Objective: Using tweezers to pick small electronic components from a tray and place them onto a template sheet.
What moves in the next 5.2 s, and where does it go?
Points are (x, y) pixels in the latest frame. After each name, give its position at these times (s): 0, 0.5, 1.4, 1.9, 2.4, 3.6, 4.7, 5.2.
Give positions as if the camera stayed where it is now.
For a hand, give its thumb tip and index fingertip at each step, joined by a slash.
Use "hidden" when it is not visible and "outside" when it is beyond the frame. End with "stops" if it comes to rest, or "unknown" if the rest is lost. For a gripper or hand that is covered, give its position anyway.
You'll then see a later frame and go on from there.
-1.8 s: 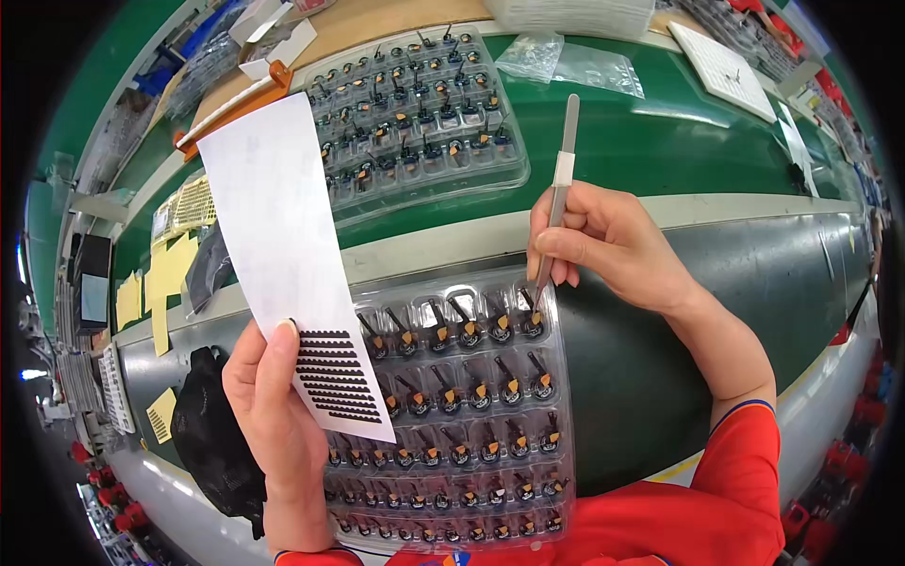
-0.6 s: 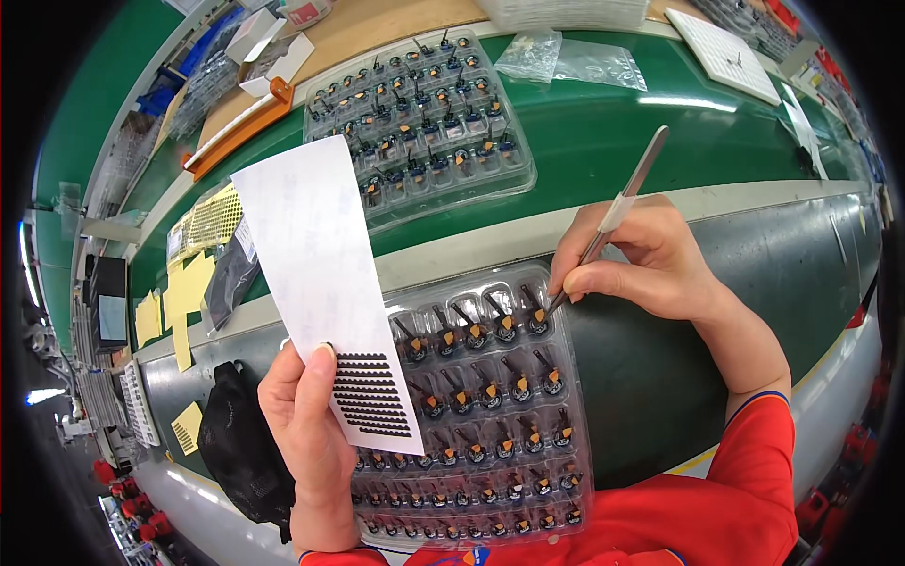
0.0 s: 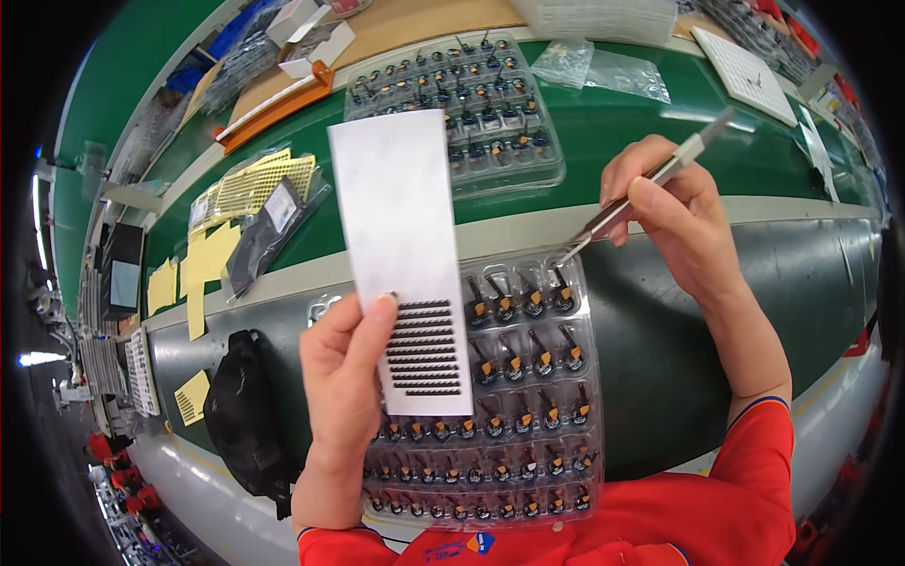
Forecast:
white backing sheet with rows of black dots: (406, 265) (447, 276) (365, 258) (382, 261) (424, 276) (454, 282) (368, 266) (377, 266)
metal tweezers with white tape band: (645, 187) (565, 206) (595, 214) (610, 217) (615, 190) (542, 220) (548, 190) (529, 188)
left hand: (380, 305)/(402, 288) (416, 312)/(441, 300) (339, 300)/(368, 276) (355, 306)/(381, 287) (396, 315)/(422, 299) (421, 313)/(450, 312) (332, 300)/(363, 290) (339, 302)/(367, 285)
right hand: (637, 191)/(618, 194) (539, 222)/(522, 222) (558, 240)/(559, 254) (572, 244)/(573, 253) (612, 183)/(582, 198) (518, 235)/(500, 241) (535, 197)/(535, 210) (520, 188)/(524, 214)

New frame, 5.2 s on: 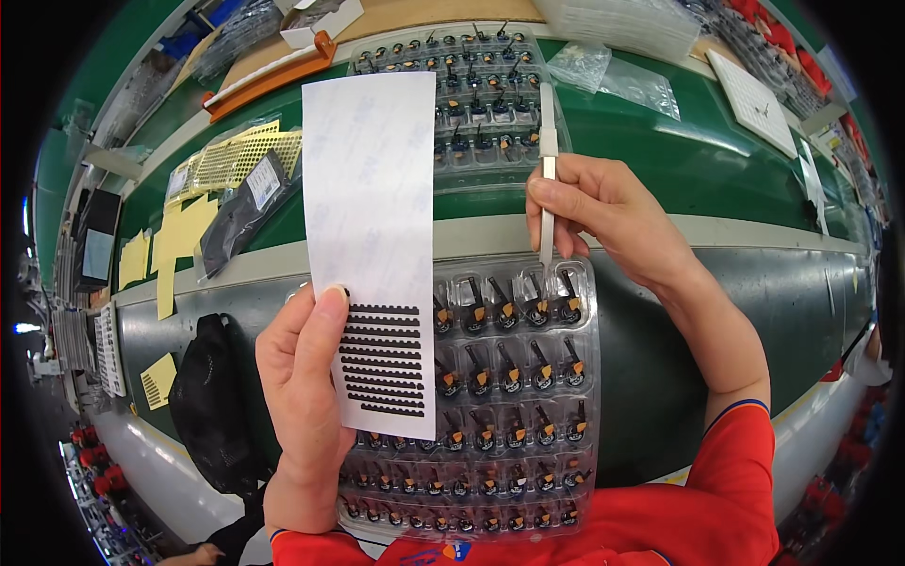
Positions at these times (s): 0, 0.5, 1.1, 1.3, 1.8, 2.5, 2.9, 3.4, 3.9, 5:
white backing sheet with rows of black dots: (372, 255) (381, 259) (384, 256) (383, 256) (379, 258) (380, 252) (406, 257) (631, 372) (629, 483) (623, 495)
metal tweezers with white tape band: (547, 187) (554, 188) (572, 193) (571, 194) (571, 199) (566, 194) (573, 191) (556, 178) (573, 197) (577, 198)
left hand: (325, 294)/(358, 275) (333, 293)/(371, 280) (340, 289)/(379, 279) (336, 290)/(371, 274) (332, 298)/(366, 275) (345, 287)/(374, 269) (364, 306)/(394, 290) (488, 398)/(499, 385) (557, 474)/(560, 468) (543, 491)/(553, 476)
right hand: (540, 185)/(537, 213) (546, 187)/(543, 214) (566, 191)/(554, 212) (565, 197)/(553, 218) (563, 205)/(553, 224) (562, 198)/(550, 219) (568, 199)/(554, 219) (553, 173)/(539, 193) (572, 187)/(557, 208) (568, 205)/(557, 227)

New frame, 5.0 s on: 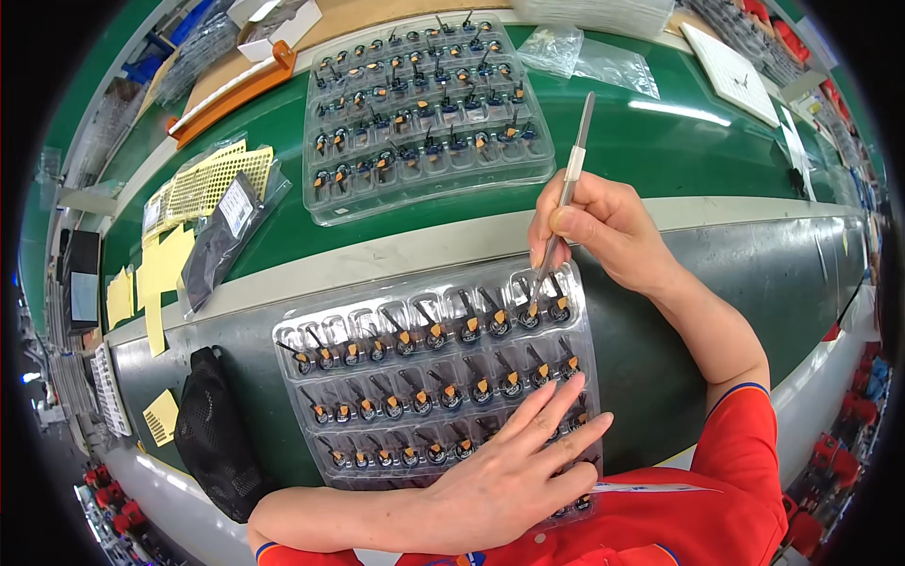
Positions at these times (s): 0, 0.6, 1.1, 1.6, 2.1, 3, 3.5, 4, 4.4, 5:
metal tweezers with white tape band: (566, 198) (560, 193) (557, 194) (557, 195) (558, 194) (563, 194) (603, 226) (611, 228) (601, 200) (590, 187)
right hand: (557, 207)/(546, 229) (552, 207)/(541, 227) (547, 211)/(538, 228) (548, 209)/(540, 229) (548, 211)/(541, 230) (550, 224)/(538, 233) (570, 275)/(561, 273) (583, 282)/(568, 273) (581, 235)/(562, 243) (573, 211)/(559, 219)

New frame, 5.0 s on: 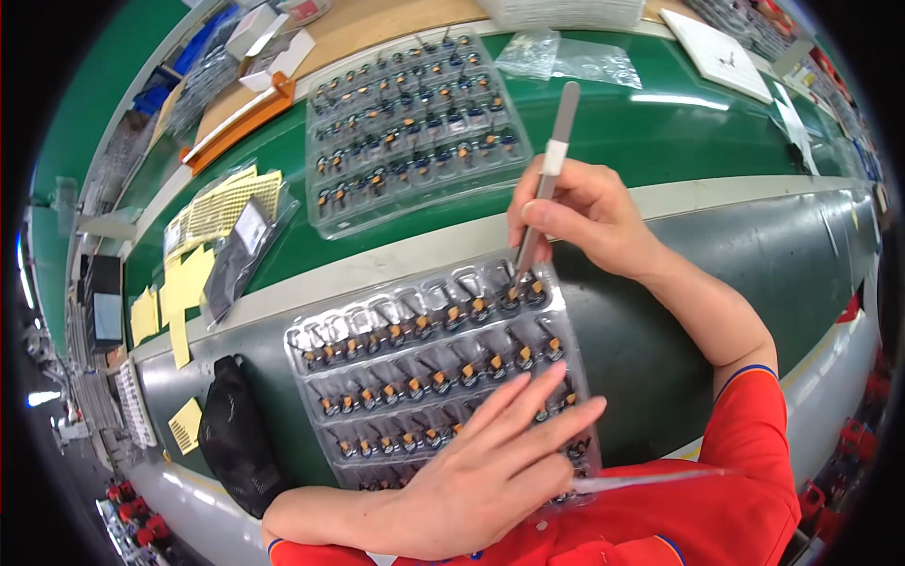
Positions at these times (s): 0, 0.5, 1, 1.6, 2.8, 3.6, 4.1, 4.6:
white backing sheet with rows of black dots: (633, 481) (603, 387) (425, 246) (308, 286) (298, 287) (340, 290) (388, 294) (404, 295)
metal tweezers with white tape band: (546, 184) (542, 194) (593, 124) (565, 131) (550, 202) (595, 190) (500, 236) (481, 245)
left hand: (549, 480)/(545, 474) (532, 405)/(523, 394) (361, 349)/(380, 340) (288, 322)/(321, 306) (284, 325)/(312, 300) (320, 333)/(340, 305) (382, 347)/(397, 315) (383, 344)/(408, 333)
right hand: (530, 208)/(522, 217) (526, 213)/(522, 225) (596, 109)/(564, 139) (544, 150)/(527, 192) (519, 221)/(511, 228) (550, 202)/(536, 204) (467, 279)/(447, 258) (452, 289)/(433, 273)

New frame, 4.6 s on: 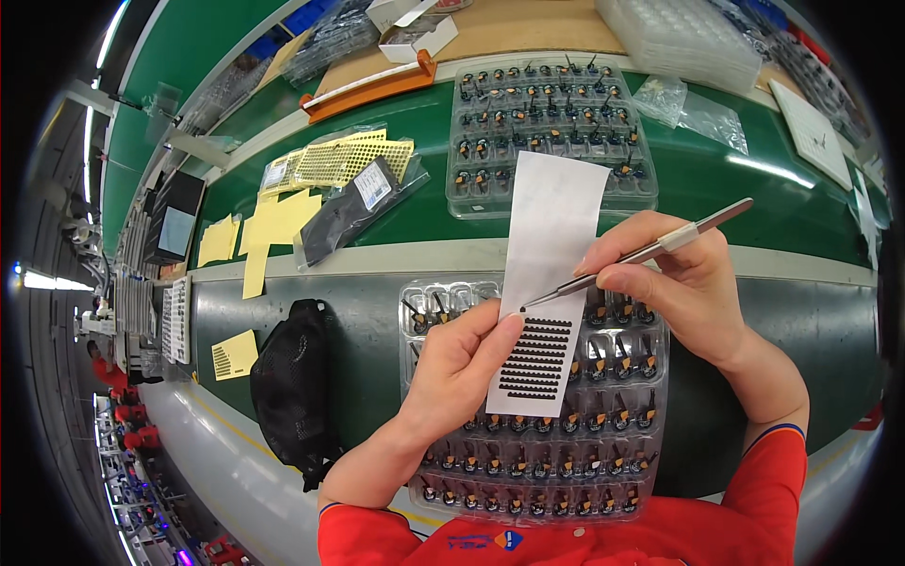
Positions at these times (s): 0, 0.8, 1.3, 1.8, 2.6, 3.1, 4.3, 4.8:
white backing sheet with rows of black dots: (544, 282) (466, 257) (426, 249) (428, 247) (456, 255) hidden (450, 253) (452, 252)
metal tweezers with white tape band: (641, 255) (661, 213) (655, 230) (659, 235) stops
left hand: (515, 320)/(534, 317) (433, 292)/(459, 280) (407, 291)/(438, 277) (410, 293)/(441, 279) (423, 293)/(452, 288) unknown
right hand: (607, 285)/(596, 266) (652, 215)/(642, 216) (641, 234)/(636, 238) (645, 242)/(641, 245) (652, 248)/(647, 249) (649, 250)/(644, 254) (644, 251)/(640, 254) unknown

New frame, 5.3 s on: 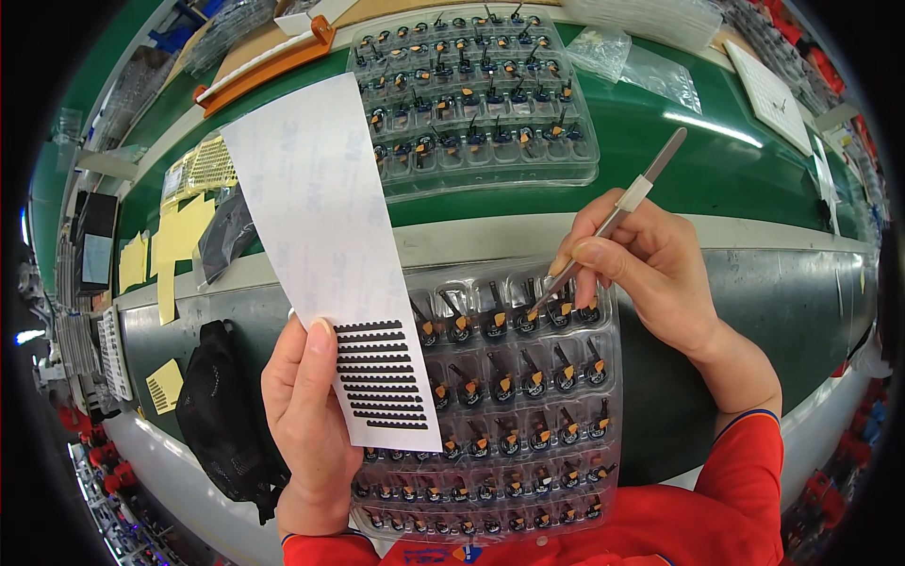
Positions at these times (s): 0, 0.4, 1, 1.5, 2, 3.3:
white backing sheet with rows of black dots: (334, 265) (335, 265) (339, 265) (340, 264) (340, 264) (362, 269)
metal tweezers with white tape band: (612, 222) (612, 223) (632, 290) (652, 295) (652, 294) (656, 215)
left hand: (305, 321)/(342, 310) (304, 322)/(342, 312) (309, 322)/(346, 305) (317, 326)/(351, 293) (316, 326)/(354, 295) (332, 324)/(368, 293)

